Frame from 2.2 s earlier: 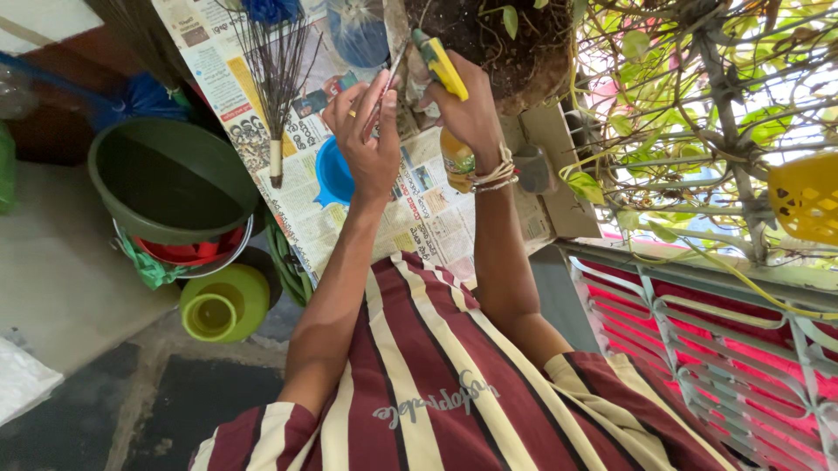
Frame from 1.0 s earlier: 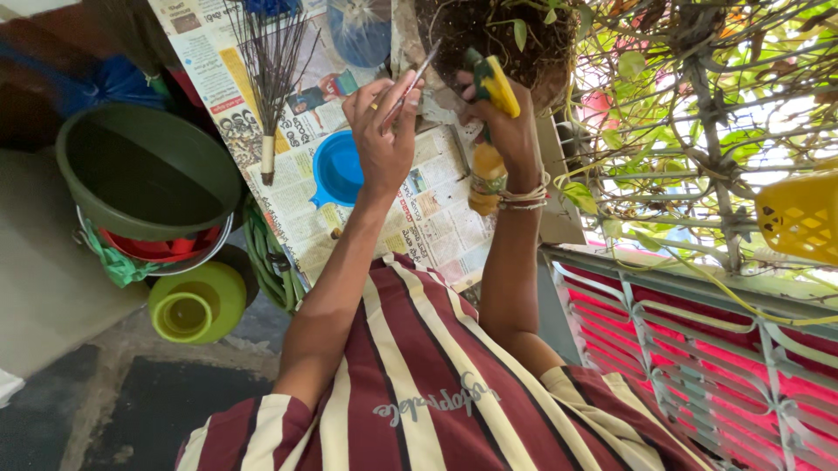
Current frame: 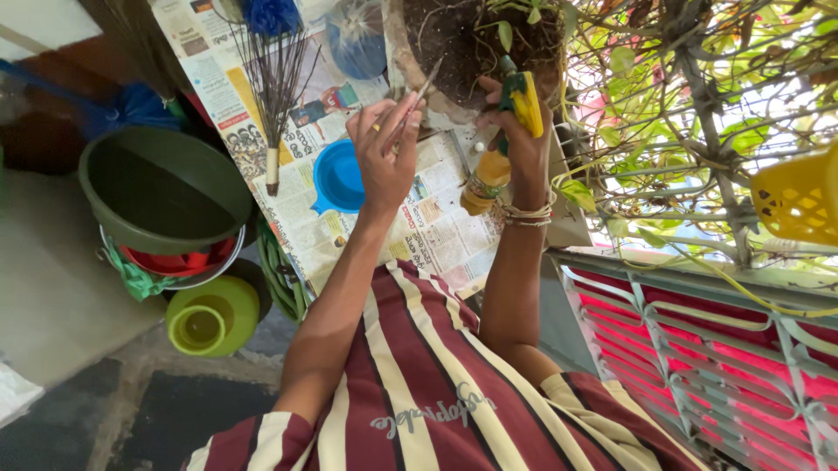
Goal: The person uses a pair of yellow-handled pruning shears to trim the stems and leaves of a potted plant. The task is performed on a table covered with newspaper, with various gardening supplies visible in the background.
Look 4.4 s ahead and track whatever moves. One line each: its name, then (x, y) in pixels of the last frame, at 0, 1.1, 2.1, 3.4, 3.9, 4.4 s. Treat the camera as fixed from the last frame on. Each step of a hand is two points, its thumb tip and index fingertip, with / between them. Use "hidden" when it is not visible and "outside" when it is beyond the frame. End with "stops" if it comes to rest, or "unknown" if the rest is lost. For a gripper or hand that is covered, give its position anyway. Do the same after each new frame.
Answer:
spray bottle with yellow and green trigger head: (516, 123) (526, 128) (532, 136) (518, 137) stops
thin metal cutting tool: (422, 93) (472, 102) (470, 120) stops
left hand: (417, 120)/(414, 99) (469, 137)/(464, 110) (465, 148)/(461, 125) stops
right hand: (497, 113)/(491, 98) (505, 125)/(502, 104) (517, 121)/(521, 107) (500, 125)/(503, 117) stops

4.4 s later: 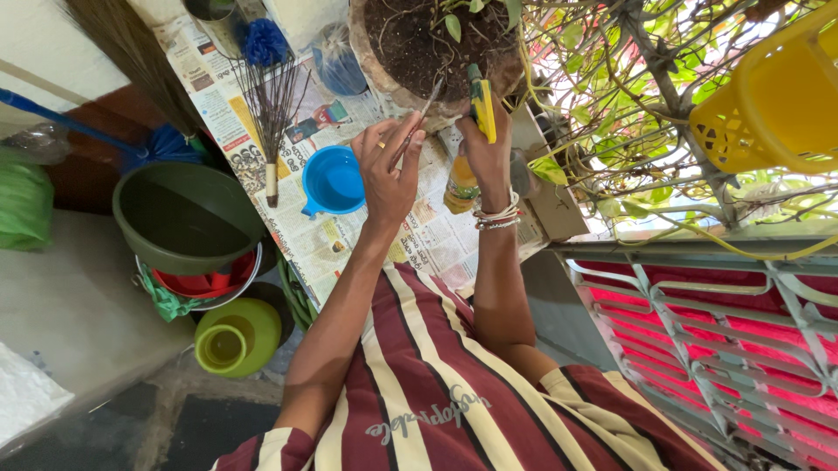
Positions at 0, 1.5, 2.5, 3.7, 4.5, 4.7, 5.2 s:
spray bottle with yellow and green trigger head: (482, 127) (491, 185) (507, 193) (484, 98) (466, 87) (467, 86) (472, 91)
thin metal cutting tool: (424, 111) (430, 152) (426, 117) (402, 80) stops
left hand: (421, 138)/(415, 115) (429, 172)/(424, 154) (427, 136)/(419, 119) (416, 99)/(400, 75) stops
right hand: (461, 119)/(466, 111) (474, 172)/(478, 156) (489, 183)/(489, 165) (462, 91)/(466, 80) (444, 83)/(444, 76) (443, 80)/(444, 71) (448, 87)/(449, 80)

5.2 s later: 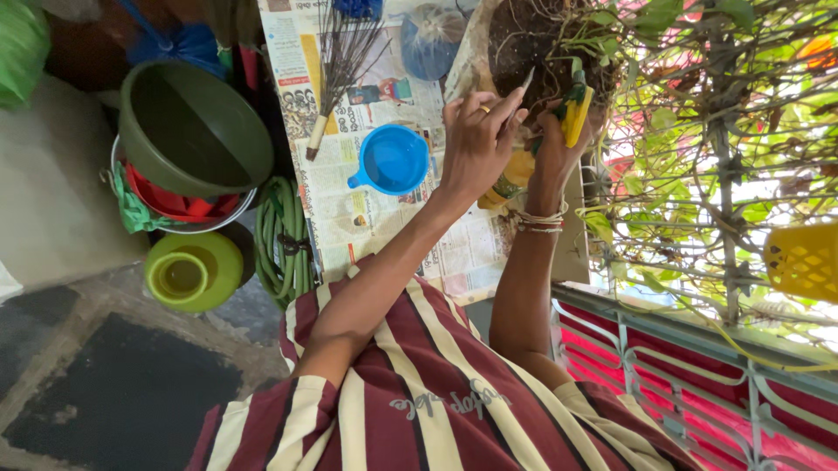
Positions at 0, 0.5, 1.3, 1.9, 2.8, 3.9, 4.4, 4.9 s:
spray bottle with yellow and green trigger head: (567, 127) (567, 132) (569, 138) (570, 145) stops
thin metal cutting tool: (521, 92) (524, 94) (529, 100) (535, 104) (537, 102) stops
left hand: (525, 116)/(521, 85) (529, 116)/(525, 87) (532, 122)/(528, 93) (537, 128)/(532, 99) stops
right hand: (546, 114)/(550, 108) (545, 121)/(554, 115) (549, 125)/(552, 116) (550, 130)/(551, 125) (551, 128)/(552, 124) (548, 131)/(548, 131) (550, 131)/(549, 131) (551, 128)/(552, 124)

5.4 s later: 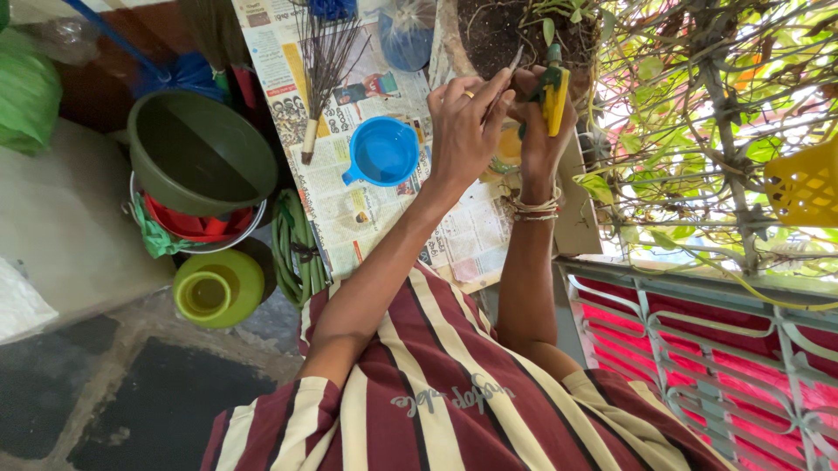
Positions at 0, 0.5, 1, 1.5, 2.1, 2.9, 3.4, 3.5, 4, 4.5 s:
spray bottle with yellow and green trigger head: (549, 114) (561, 115) (562, 115) (557, 116) (560, 115) (567, 113) (561, 114) stops
thin metal cutting tool: (509, 72) (510, 74) (509, 72) (509, 74) (519, 75) (521, 76) stops
left hand: (512, 97)/(505, 68) (514, 99)/(506, 67) (514, 97)/(506, 67) (513, 100)/(504, 71) (518, 103)/(514, 75) (518, 103)/(515, 76) (520, 103)/(518, 77) stops
right hand: (529, 98)/(536, 71) (538, 90)/(564, 74) (538, 103)/(546, 79) (533, 103)/(541, 79) (541, 101)/(548, 80) (549, 100)/(558, 81) (544, 102)/(550, 80) (543, 103)/(549, 80) (541, 103)/(547, 81) (538, 105)/(543, 84)

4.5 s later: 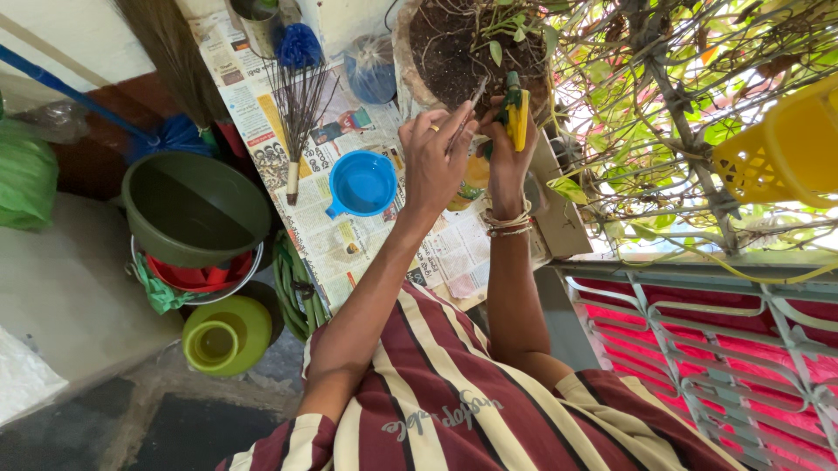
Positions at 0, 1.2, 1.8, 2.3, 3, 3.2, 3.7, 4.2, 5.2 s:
spray bottle with yellow and green trigger head: (513, 131) (513, 130) (512, 131) (512, 131) (512, 131) (513, 131) (512, 130) (499, 122) (496, 125)
thin metal cutting tool: (473, 103) (468, 104) (466, 104) (468, 105) (468, 104) (469, 105) (469, 104) (450, 96) (436, 98)
left hand: (476, 129)/(469, 104) (472, 128)/(465, 103) (472, 127)/(464, 100) (472, 128)/(463, 103) (471, 128)/(465, 102) (473, 128)/(465, 102) (472, 130)/(465, 104) (453, 122)/(447, 96) (442, 124)/(434, 98)
right hand: (493, 121)/(494, 102) (491, 122)/(496, 103) (490, 122)/(495, 102) (489, 122)/(494, 103) (488, 122)/(493, 102) (491, 121)/(495, 102) (490, 122)/(496, 101) (477, 116)/(480, 96) (475, 116)/(475, 93)

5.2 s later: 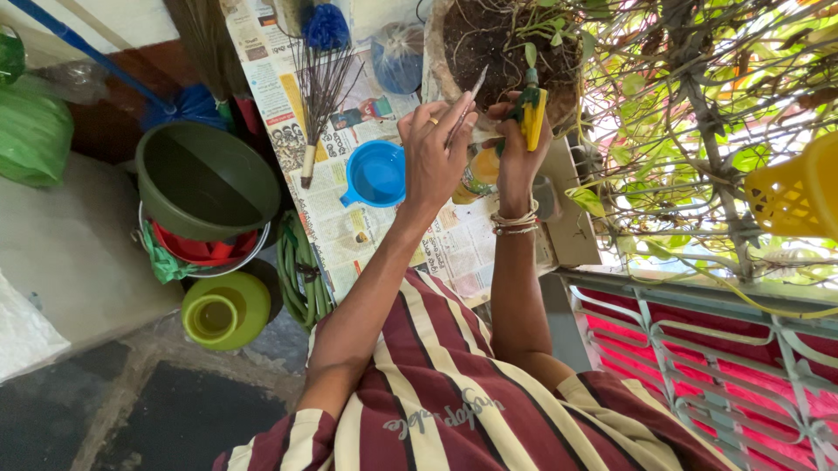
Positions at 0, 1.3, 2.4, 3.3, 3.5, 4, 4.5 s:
spray bottle with yellow and green trigger head: (528, 128) (557, 164) (560, 164) (540, 151) stops
thin metal cutting tool: (471, 96) (512, 119) (512, 117) (507, 108) stops
left hand: (475, 122)/(469, 95) (509, 145)/(508, 119) (511, 141)/(508, 115) (506, 133)/(502, 109) stops
right hand: (508, 118)/(510, 94) (542, 152)/(558, 126) (553, 133)/(559, 123) (528, 141)/(540, 112) stops

